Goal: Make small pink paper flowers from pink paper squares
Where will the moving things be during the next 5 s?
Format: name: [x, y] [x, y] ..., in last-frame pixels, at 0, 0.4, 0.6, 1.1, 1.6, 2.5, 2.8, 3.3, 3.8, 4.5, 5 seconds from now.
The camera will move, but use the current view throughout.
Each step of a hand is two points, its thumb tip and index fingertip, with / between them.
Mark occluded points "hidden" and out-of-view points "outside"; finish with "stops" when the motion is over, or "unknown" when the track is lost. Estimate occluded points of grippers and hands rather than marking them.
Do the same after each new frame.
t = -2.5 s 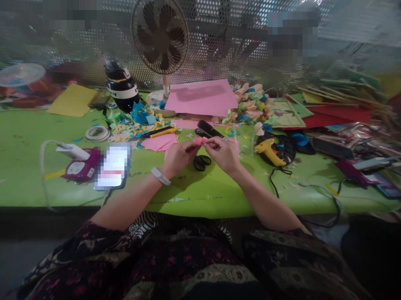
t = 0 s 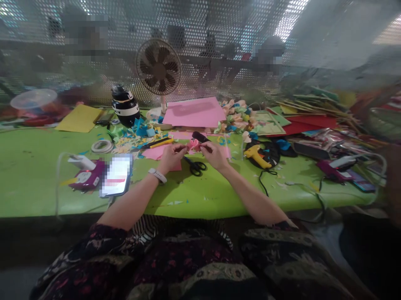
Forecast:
small pink paper flower: [194, 145] [217, 129] [232, 106] hidden hidden hidden hidden hidden hidden hidden hidden
small folded pink paper piece: hidden hidden hidden hidden hidden hidden hidden hidden hidden [196, 149] [186, 149]
left hand: [189, 149]/[189, 150] [187, 148]/[187, 149] [187, 148]/[187, 150] [186, 146]/[186, 149] [167, 129]/[167, 133] [168, 132]/[169, 135] [170, 132]/[171, 136] [172, 134]/[173, 137] [174, 135]/[175, 138] [193, 149]/[191, 146] [187, 146]/[184, 148]
right hand: [200, 148]/[198, 149] [220, 132]/[218, 132] [234, 116]/[231, 118] [218, 127]/[217, 130] [200, 151]/[200, 152] [225, 148]/[223, 147] [223, 154]/[220, 148] [223, 153]/[221, 147] [224, 150]/[219, 143] [198, 146]/[196, 141] [195, 151]/[185, 142]

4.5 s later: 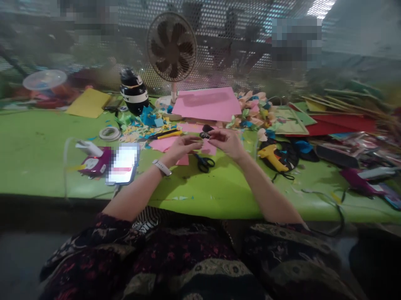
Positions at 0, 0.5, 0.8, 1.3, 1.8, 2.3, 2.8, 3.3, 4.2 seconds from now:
small folded pink paper piece: [206, 144] [195, 143] [195, 143] [198, 141] [198, 140] [197, 140] [199, 140] [200, 140] [199, 136]
left hand: [203, 143]/[201, 140] [196, 140]/[192, 142] [194, 138]/[192, 138] [196, 139]/[193, 140] [199, 144]/[194, 142] [198, 143]/[198, 142] [200, 144]/[199, 141] [201, 143]/[198, 139] [197, 136]/[192, 130]
right hand: [208, 141]/[207, 135] [204, 146]/[195, 136] [198, 148]/[193, 138] [198, 145]/[197, 146] [199, 141]/[202, 142] [200, 140]/[204, 140] [203, 139]/[207, 137] [201, 138]/[206, 142] [195, 145]/[198, 148]

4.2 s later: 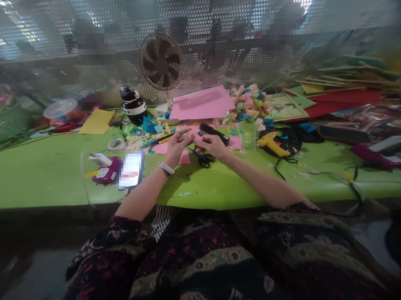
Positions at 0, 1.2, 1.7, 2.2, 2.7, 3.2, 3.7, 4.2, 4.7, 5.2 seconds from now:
small folded pink paper piece: [195, 135] [194, 141] [195, 140] [197, 140] [197, 140] [199, 142] [196, 140] [185, 134] [182, 131] [182, 131]
left hand: [194, 135]/[189, 130] [196, 139]/[194, 142] [197, 139]/[197, 139] [197, 139]/[198, 138] [198, 139]/[199, 139] [200, 141]/[200, 145] [199, 140]/[197, 144] [187, 129]/[186, 136] [184, 128]/[183, 134] [184, 128]/[182, 134]
right hand: [192, 143]/[196, 146] [198, 144]/[194, 144] [197, 139]/[198, 141] [198, 137]/[201, 138] [198, 137]/[202, 138] [198, 136]/[204, 141] [197, 137]/[204, 142] [203, 156]/[205, 153] stops

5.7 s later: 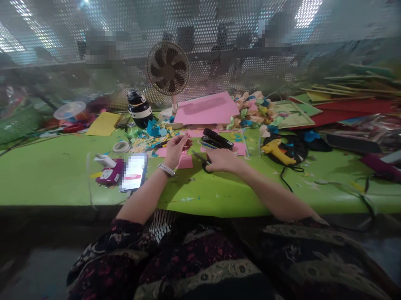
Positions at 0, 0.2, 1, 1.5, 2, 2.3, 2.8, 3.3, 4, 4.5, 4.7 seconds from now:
black-handled scissors: [204, 162] [209, 162] [213, 154] [213, 153] [205, 144] [197, 145] stops
right hand: [207, 167]/[206, 159] [213, 167]/[212, 160] [222, 161]/[217, 154] [221, 160]/[217, 152] [199, 147]/[208, 138] [193, 153]/[199, 143] stops

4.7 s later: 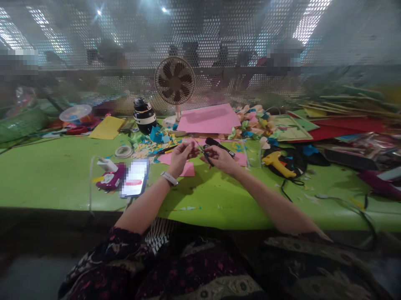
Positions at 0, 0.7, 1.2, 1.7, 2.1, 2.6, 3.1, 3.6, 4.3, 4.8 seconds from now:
black-handled scissors: [205, 154] [205, 155] [207, 154] [214, 155] [213, 160] [212, 162] [218, 167] stops
small folded pink paper piece: [194, 145] [193, 145] [193, 145] [194, 145] [196, 151] [197, 149] [203, 158] [208, 180] stops
pink paper square: [187, 170] [187, 170] [187, 170] [187, 170] [187, 170] [187, 170] [187, 170] [188, 168] [199, 162] [202, 150]
left hand: [195, 143]/[193, 147] [193, 142]/[191, 147] [193, 142]/[191, 146] [191, 141]/[191, 146] [195, 152]/[196, 147] [202, 153]/[201, 144] [193, 145]/[195, 141] [180, 175]/[185, 166] [184, 167]/[193, 159] [205, 147]/[200, 149]
right hand: [198, 160]/[204, 154] [198, 160]/[204, 155] [199, 159]/[206, 154] [213, 160]/[215, 155] [213, 166]/[214, 161] [212, 165]/[210, 161] [201, 162]/[207, 165] [205, 172]/[208, 172] [198, 159]/[205, 165] [204, 152]/[212, 155]

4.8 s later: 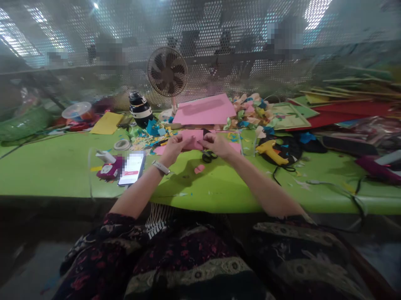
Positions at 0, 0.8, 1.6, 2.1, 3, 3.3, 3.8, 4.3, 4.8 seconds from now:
small folded pink paper piece: [199, 168] [199, 168] [199, 168] [199, 168] [199, 168] [199, 168] [199, 168] [222, 166] [219, 157]
pink paper square: [192, 139] [179, 149] [162, 152] stops
pink paper square: hidden hidden [174, 150] [171, 148] [204, 133] [197, 134] [187, 139] stops
left hand: [195, 137]/[192, 140] [183, 148]/[178, 149] [169, 152]/[168, 150] [165, 143]/[168, 141] [195, 132]/[196, 132] [190, 131]/[196, 138] [192, 137]/[188, 138] [193, 139]/[188, 140] [194, 141]/[186, 143]
right hand: [194, 141]/[204, 145] [223, 137]/[226, 136] [212, 146]/[215, 146] [210, 147]/[214, 147] [205, 133]/[204, 135] [202, 141]/[199, 142] [221, 161]/[221, 157] [222, 167]/[230, 167] [216, 155]/[220, 155]

